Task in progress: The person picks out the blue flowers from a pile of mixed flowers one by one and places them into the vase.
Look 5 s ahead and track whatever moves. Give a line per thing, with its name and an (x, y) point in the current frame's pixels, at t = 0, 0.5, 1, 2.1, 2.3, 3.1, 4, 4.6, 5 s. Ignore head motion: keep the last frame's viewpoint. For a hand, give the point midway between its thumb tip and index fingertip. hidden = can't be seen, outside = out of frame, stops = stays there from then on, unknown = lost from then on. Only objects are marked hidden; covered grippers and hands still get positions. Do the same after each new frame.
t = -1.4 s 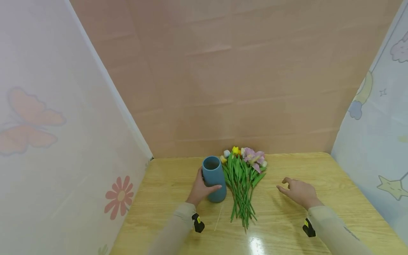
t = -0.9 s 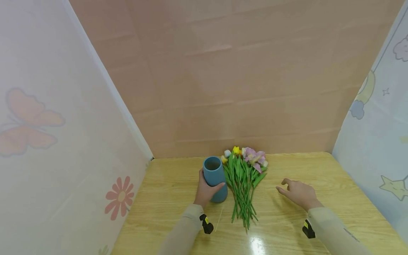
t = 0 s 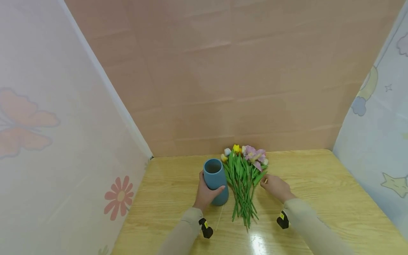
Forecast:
large lilac-pink flower: (254, 165) (254, 165) (254, 165) (277, 154) (285, 160) (290, 168) (293, 171) stops
pale blue tulip: (236, 174) (236, 174) (236, 174) (236, 174) (236, 174) (236, 174) (236, 174) (247, 167) (278, 166)
right hand: (266, 187) (256, 189) (252, 183) (285, 167) (294, 174) (284, 177) (241, 193) (259, 180) (290, 179)

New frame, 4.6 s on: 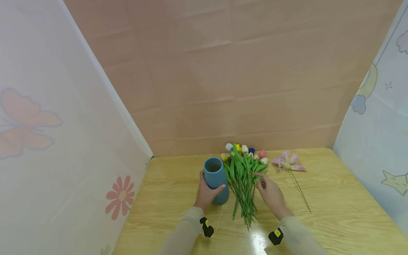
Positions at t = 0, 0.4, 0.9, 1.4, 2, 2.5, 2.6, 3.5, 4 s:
pale blue tulip: (247, 166) (278, 165) (290, 174) (286, 180) (283, 179) stops
cream white tulip: hidden hidden hidden hidden hidden (243, 180) (243, 180) (244, 161) (288, 166)
right hand: (259, 179) (290, 178) (301, 186) (298, 196) (277, 188) (247, 204) (248, 203) (259, 177) (298, 178)

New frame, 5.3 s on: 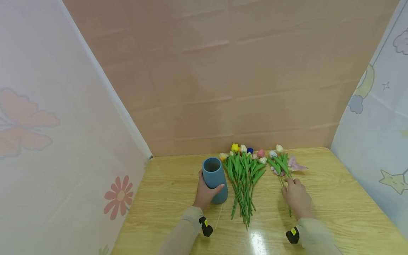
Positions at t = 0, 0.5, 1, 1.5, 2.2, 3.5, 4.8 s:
pink tulip: (251, 177) (251, 177) (252, 177) (266, 177) (282, 164) (301, 180) (301, 180)
right hand: (290, 187) (251, 198) (253, 199) (273, 186) (292, 176) (313, 197) (254, 199)

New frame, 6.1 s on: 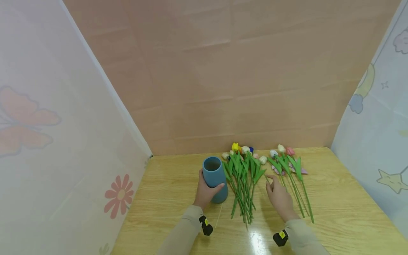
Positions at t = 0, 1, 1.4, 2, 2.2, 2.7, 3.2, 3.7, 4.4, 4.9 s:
cream white tulip: (260, 170) (298, 176) (295, 178) stops
right hand: (271, 180) (305, 185) (303, 191) (301, 190) (287, 187) (248, 198) (245, 206) (245, 205) (245, 210) (241, 204)

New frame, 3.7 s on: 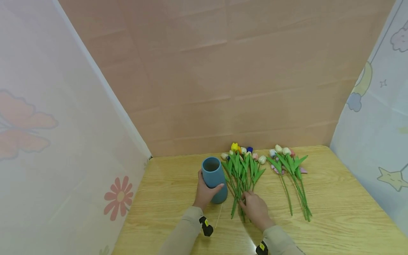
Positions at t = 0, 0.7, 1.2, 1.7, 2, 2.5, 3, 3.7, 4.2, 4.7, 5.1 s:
pale yellow tulip: hidden hidden (241, 178) (240, 178) (240, 176) (259, 160) (292, 172) (292, 175) stops
right hand: (245, 205) (245, 210) (241, 204) (240, 202) (240, 195) (267, 176) (297, 182) (298, 192) (294, 188) (253, 191) (239, 202)

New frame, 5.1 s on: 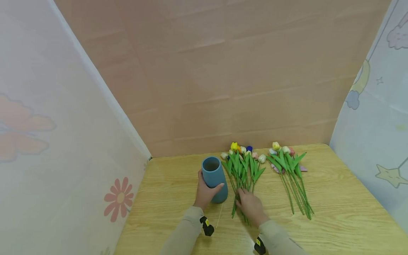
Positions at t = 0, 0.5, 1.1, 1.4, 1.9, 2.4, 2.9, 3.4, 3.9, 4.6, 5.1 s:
white tulip: (235, 178) (235, 179) (238, 177) (238, 172) (255, 156) (280, 164) (281, 174) (280, 177) stops
right hand: (240, 201) (242, 201) (244, 191) (246, 186) (268, 176) (289, 179) (292, 188) (293, 197) (283, 193) (246, 193) (246, 197)

